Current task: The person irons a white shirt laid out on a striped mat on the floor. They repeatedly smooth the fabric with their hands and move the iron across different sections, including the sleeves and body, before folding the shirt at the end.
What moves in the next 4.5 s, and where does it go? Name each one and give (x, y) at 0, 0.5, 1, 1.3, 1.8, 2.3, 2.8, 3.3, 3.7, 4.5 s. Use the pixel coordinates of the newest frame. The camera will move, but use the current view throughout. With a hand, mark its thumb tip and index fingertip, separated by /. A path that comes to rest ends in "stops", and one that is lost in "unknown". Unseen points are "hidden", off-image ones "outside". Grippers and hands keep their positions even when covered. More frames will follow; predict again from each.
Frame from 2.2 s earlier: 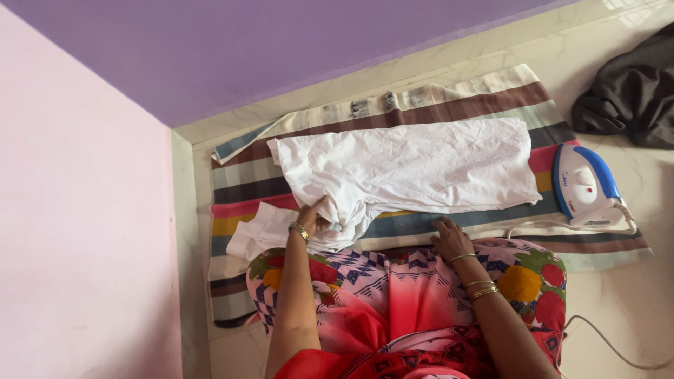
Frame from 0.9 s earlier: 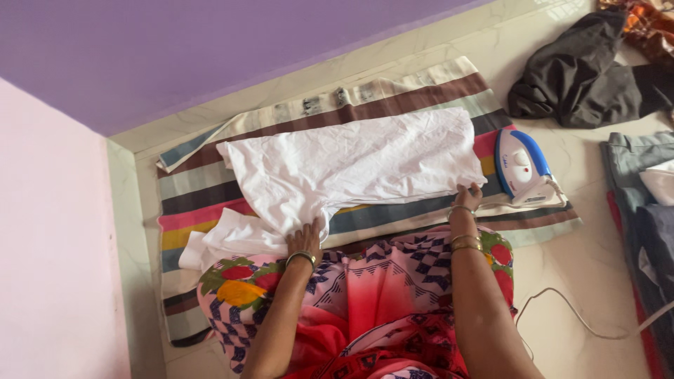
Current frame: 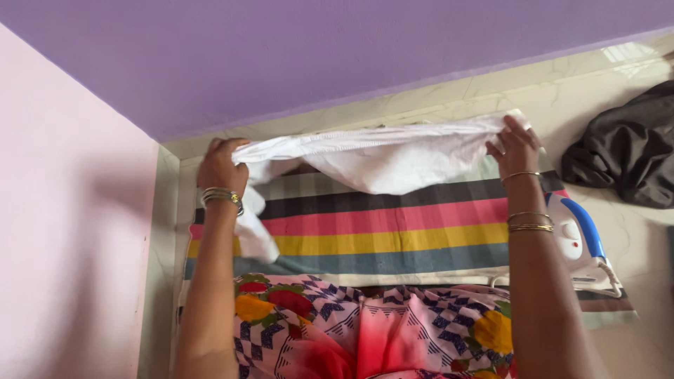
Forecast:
white shirt: (374, 156) (366, 203) (364, 211) (367, 209) (365, 215) (353, 210) (359, 208) stops
blue and white electric iron: (574, 234) (574, 234) (574, 234) (574, 234) (574, 234) (574, 234) (563, 236) (448, 199) (412, 206) (449, 192)
left hand: (237, 166)/(246, 146) (332, 288)/(339, 267) (341, 279)/(328, 260) (268, 216)/(263, 211) (270, 212)/(265, 221) (329, 241)/(313, 217) (342, 288)/(356, 261) (342, 286)/(356, 261) (346, 291)/(357, 261) (346, 285)/(360, 259)
right hand: (511, 132)/(508, 119) (505, 212)/(505, 213) (484, 219)/(502, 209) (414, 252)/(421, 230) (380, 292)/(377, 264) (495, 221)/(534, 209) (557, 236)/(580, 241) (448, 199)/(466, 192) (411, 201)/(428, 196) (453, 188)/(470, 186)

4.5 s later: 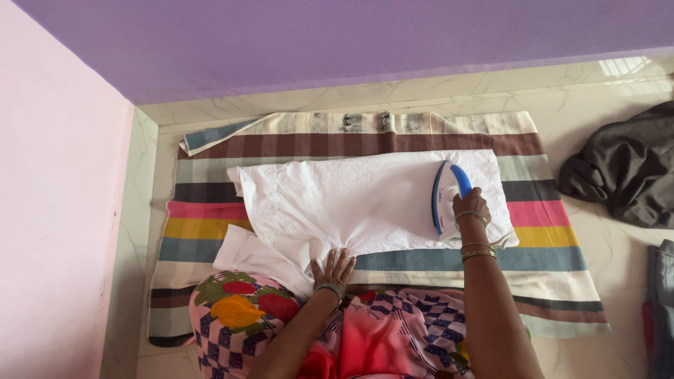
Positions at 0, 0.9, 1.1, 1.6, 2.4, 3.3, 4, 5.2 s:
white shirt: (358, 205) (358, 205) (358, 205) (358, 205) (358, 205) (358, 205) (358, 205) (344, 196)
blue and white electric iron: (453, 200) (492, 193) (501, 195) (481, 225) (433, 233) (393, 225) (438, 205) (302, 222)
left hand: (336, 282)/(354, 256) (337, 280)/(355, 259) (339, 276)/(355, 257) (339, 288)/(351, 257) (339, 290)/(343, 268) (340, 282)/(339, 267) (342, 267)/(345, 253) (248, 225)/(242, 221)
right hand: (456, 195)/(472, 195) (498, 189)/(516, 189) (505, 198)/(519, 183) (502, 221)/(495, 211) (451, 226)/(440, 220) (402, 222)/(414, 211) (436, 200)/(454, 203) (304, 222)/(320, 212)

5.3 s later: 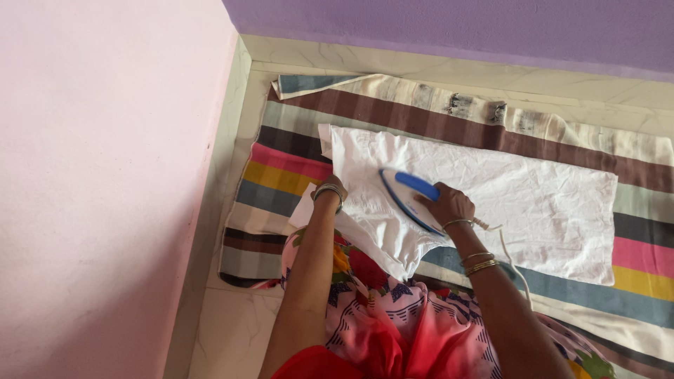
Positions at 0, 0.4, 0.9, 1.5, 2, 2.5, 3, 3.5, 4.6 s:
white shirt: (453, 184) (453, 185) (456, 193) (449, 200) (451, 199) (452, 196) (451, 196) (449, 197) (444, 194)
blue and white electric iron: (415, 200) (409, 185) (419, 172) (454, 181) (495, 193) (535, 202) (564, 212) (584, 225) (633, 217)
right hand: (414, 198)/(432, 195) (410, 178)/(428, 177) (415, 166)/(434, 166) (450, 177)/(472, 178) (493, 185)/(512, 190) (534, 196)/(555, 202) (563, 207)/(585, 215) (583, 218)/(605, 228) (634, 207)/(657, 217)

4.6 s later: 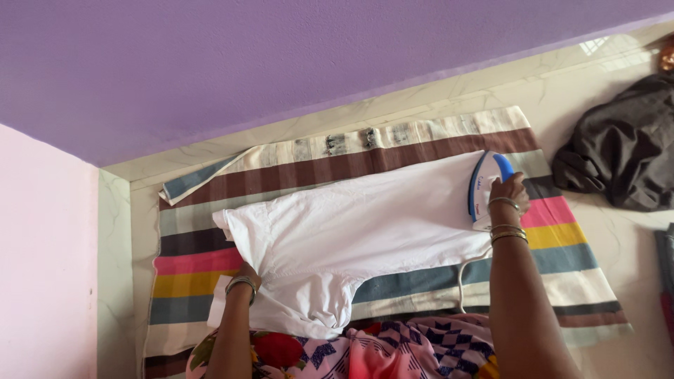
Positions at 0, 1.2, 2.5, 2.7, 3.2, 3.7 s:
white shirt: (353, 224) (358, 227) (353, 252) (354, 247) (356, 241) (358, 233)
blue and white electric iron: (492, 189) (556, 257) stops
left hand: (255, 277)/(247, 265) (260, 275)/(249, 264) (352, 312)/(353, 287) (318, 276)/(317, 255) (300, 280)/(302, 273) (287, 261)/(292, 258)
right hand: (495, 178)/(515, 179) (561, 253)/(594, 219) (352, 321)/(366, 274) (410, 271)/(393, 261) (436, 288)/(459, 251) (492, 299)/(506, 266)

